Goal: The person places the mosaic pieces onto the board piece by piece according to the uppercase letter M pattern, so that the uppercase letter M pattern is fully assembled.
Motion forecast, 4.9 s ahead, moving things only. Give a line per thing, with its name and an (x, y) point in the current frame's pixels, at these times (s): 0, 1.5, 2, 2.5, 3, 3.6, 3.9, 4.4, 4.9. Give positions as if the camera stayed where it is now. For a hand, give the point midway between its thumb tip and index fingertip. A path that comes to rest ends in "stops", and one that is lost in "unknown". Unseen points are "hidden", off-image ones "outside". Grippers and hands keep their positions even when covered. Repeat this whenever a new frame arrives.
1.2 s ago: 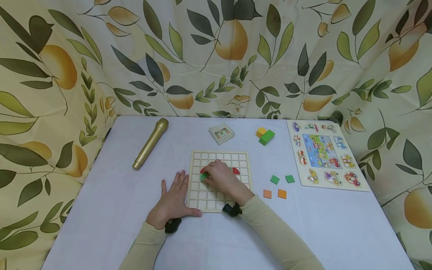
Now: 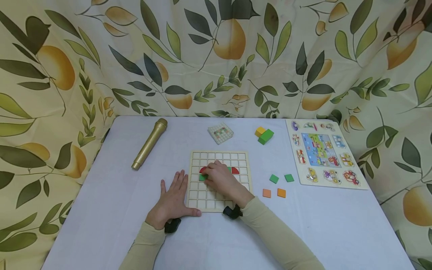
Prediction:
green square mosaic tile: (274, 178) (274, 178) (274, 179) (274, 178) (268, 178) (250, 176) (241, 175) (226, 175) (220, 176)
right hand: (211, 179) (270, 173) (279, 177) (280, 179) (275, 179) (256, 176) (247, 177) (232, 175) (226, 177)

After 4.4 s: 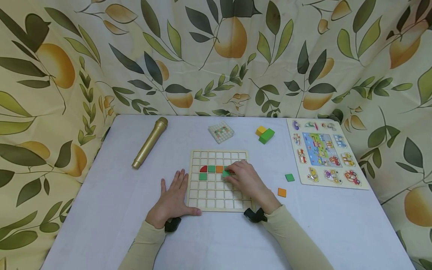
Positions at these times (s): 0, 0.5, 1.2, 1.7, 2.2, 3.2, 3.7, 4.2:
right hand: (232, 175) (227, 177) (226, 177) (226, 178) (237, 174) (296, 173) (297, 178) (295, 178)

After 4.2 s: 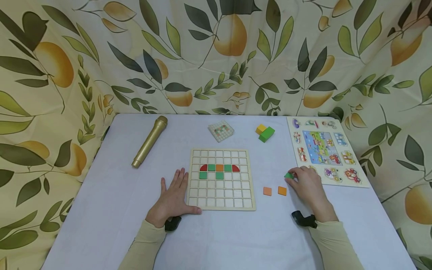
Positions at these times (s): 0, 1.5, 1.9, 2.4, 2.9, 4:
green square mosaic tile: (288, 176) (255, 164) (244, 169) (238, 174) stops
right hand: (295, 176) (262, 166) (250, 168) (243, 175) (242, 176) (244, 180)

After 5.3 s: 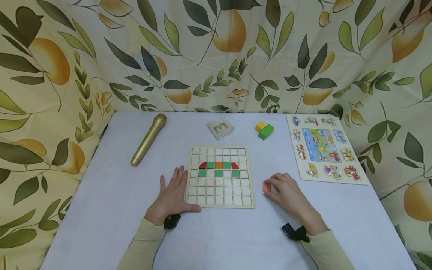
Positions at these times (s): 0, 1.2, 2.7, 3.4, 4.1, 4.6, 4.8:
salmon square mosaic tile: (267, 188) (252, 181) (210, 180) (202, 180) stops
right hand: (271, 188) (257, 182) (216, 181) (209, 181) (209, 184) (210, 187) (212, 188)

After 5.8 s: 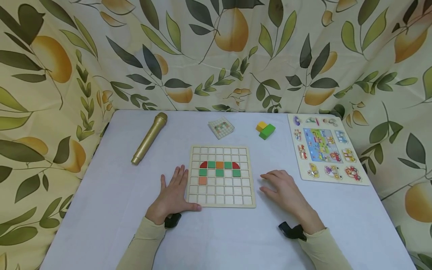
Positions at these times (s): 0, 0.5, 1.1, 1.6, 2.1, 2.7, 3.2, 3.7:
orange square mosaic tile: (282, 188) (282, 188) (281, 187) (264, 181) (248, 178) (238, 180) (238, 180) hidden
right hand: (268, 183) (287, 188) (288, 189) (270, 182) (254, 179) (244, 181) (244, 182) unknown

